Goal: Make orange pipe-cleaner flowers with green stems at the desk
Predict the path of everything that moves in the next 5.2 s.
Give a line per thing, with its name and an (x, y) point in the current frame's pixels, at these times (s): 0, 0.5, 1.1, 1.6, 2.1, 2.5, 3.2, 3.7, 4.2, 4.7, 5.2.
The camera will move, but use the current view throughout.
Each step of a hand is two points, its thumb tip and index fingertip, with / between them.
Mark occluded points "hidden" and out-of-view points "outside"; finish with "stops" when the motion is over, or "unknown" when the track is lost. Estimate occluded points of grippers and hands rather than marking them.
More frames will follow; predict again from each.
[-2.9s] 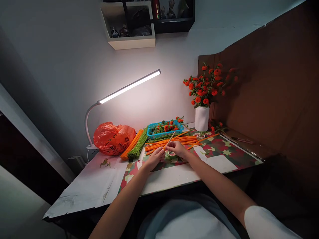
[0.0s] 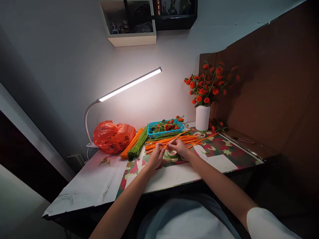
orange pipe cleaner: (187, 145) (189, 146) (189, 147) (185, 144) (188, 142) (175, 153) (197, 151) (174, 154) (187, 135) (175, 149) (179, 139)
thin wooden stick: (172, 140) (172, 141) (178, 149) (171, 143) (170, 139) (174, 153) (167, 140) (174, 154) (175, 151) (175, 148) (170, 141)
left hand: (165, 148)/(164, 148) (164, 150)/(162, 153) (167, 153)/(165, 155) (166, 149)/(166, 150) (165, 145)/(161, 152) (170, 154)/(165, 162) (163, 145)/(161, 151) (170, 155)/(166, 162) unknown
right hand: (166, 145)/(167, 147) (166, 150)/(165, 150) (172, 154)/(174, 156) (170, 145)/(172, 148) (169, 145)/(169, 147) (173, 154)/(174, 153) (167, 144)/(166, 146) (176, 151)/(177, 150) (171, 145)/(171, 147) (174, 149)/(176, 150) (172, 146)/(172, 148)

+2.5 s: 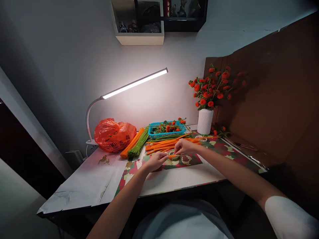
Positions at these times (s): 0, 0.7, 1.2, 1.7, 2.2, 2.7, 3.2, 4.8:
orange pipe cleaner: (176, 156) (199, 155) (176, 157) (190, 138) (176, 151) (181, 142) (177, 156) (174, 144)
thin wooden stick: (175, 156) (168, 142) (175, 157) (176, 154) (177, 151) (172, 143) (178, 155) (171, 144)
left hand: (171, 157)/(166, 164) (164, 146)/(161, 152) (171, 157)/(166, 164) unknown
right hand: (174, 156)/(175, 156) (168, 146)/(168, 148) (177, 153)/(178, 153) (172, 147)/(172, 149) (176, 152)/(177, 152) (173, 148)/(173, 150) (178, 155)/(181, 156) (173, 146)/(172, 148)

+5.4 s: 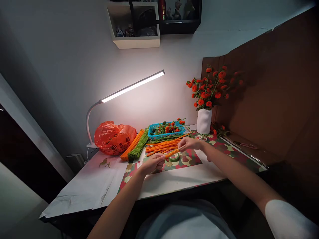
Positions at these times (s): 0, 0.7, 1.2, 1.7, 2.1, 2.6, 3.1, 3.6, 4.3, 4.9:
orange pipe cleaner: (173, 152) (176, 160) (176, 159) (177, 159) (177, 158) (177, 158) (176, 158) (168, 140) (171, 143) (173, 149)
thin wooden stick: (174, 151) (177, 159) (176, 159) (175, 159) (176, 158) (176, 159) (175, 158) (167, 141) (169, 144) (172, 149)
left hand: (166, 156)/(165, 162) (170, 160)/(169, 167) (170, 160)/(170, 168) (171, 160)/(170, 167) (171, 160)/(171, 167) (172, 160)/(171, 166) (171, 159)/(170, 166) (160, 146)/(163, 150) (163, 150)/(163, 156) (167, 154)/(166, 160)
right hand: (180, 152)/(180, 152) (178, 157)/(186, 154) (182, 165)/(185, 159) (178, 162)/(178, 156) (185, 163)/(184, 157) (185, 161)/(185, 154) (183, 162)/(184, 155) (172, 140)/(169, 142) (175, 140)/(178, 142) (177, 142)/(180, 141)

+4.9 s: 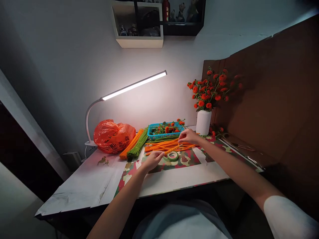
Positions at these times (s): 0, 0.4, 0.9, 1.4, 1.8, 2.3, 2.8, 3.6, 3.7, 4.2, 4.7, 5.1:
orange pipe cleaner: (172, 149) (166, 140) (168, 141) (165, 145) (163, 147) stops
thin wooden stick: (171, 149) (165, 141) (167, 142) stops
left hand: (166, 153)/(165, 160) (160, 146)/(160, 151) (161, 149)/(162, 153) (161, 149)/(160, 153) (161, 149)/(164, 147) (162, 149)/(162, 154) (162, 150)/(163, 155) (161, 150)/(160, 156) stops
right hand: (177, 142)/(179, 142) (175, 137)/(174, 136) (174, 137)/(173, 137) (169, 142)/(170, 143) (165, 146)/(165, 147) (165, 144)/(166, 146) (164, 147)/(166, 148) (162, 145)/(165, 147) (162, 145)/(166, 147) (163, 145)/(167, 147) stops

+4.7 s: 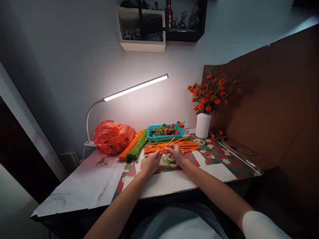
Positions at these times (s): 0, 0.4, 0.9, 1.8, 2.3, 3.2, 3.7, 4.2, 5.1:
orange pipe cleaner: (163, 149) (163, 149) (164, 151) (165, 151) (164, 145) (164, 159) (162, 152) (163, 149) (161, 148)
thin wooden stick: (168, 144) (168, 144) (171, 146) (172, 146) (166, 142) (166, 158) (164, 151) (165, 146) (161, 144)
left hand: (161, 153)/(160, 159) (161, 152)/(160, 158) (163, 153)/(163, 159) (164, 155)/(162, 160) (160, 149)/(160, 155) (162, 160)/(160, 166) (158, 155)/(156, 159) (159, 150)/(157, 157) (155, 148)/(155, 155)
right hand: (165, 148)/(168, 150) (165, 147)/(168, 150) (164, 147)/(169, 153) (165, 147)/(172, 154) (170, 143)/(172, 150) (169, 150)/(174, 153) (170, 152)/(172, 153) (169, 148)/(171, 153) (169, 147)/(168, 150)

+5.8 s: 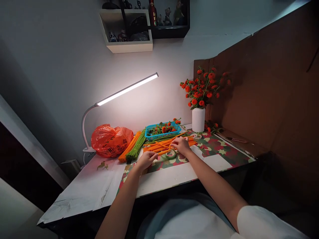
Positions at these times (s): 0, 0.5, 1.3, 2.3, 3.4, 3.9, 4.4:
orange pipe cleaner: (164, 152) (159, 146) (163, 149) (161, 145) (165, 150) (165, 149) (162, 144)
thin wooden stick: (164, 152) (160, 144) (164, 149) (162, 144) (165, 150) (166, 149) (162, 143)
left hand: (159, 154)/(157, 161) (152, 147)/(152, 154) (157, 152)/(152, 159) (155, 147)/(153, 155) (159, 152)/(154, 160) (159, 152)/(154, 159) (155, 146)/(153, 154)

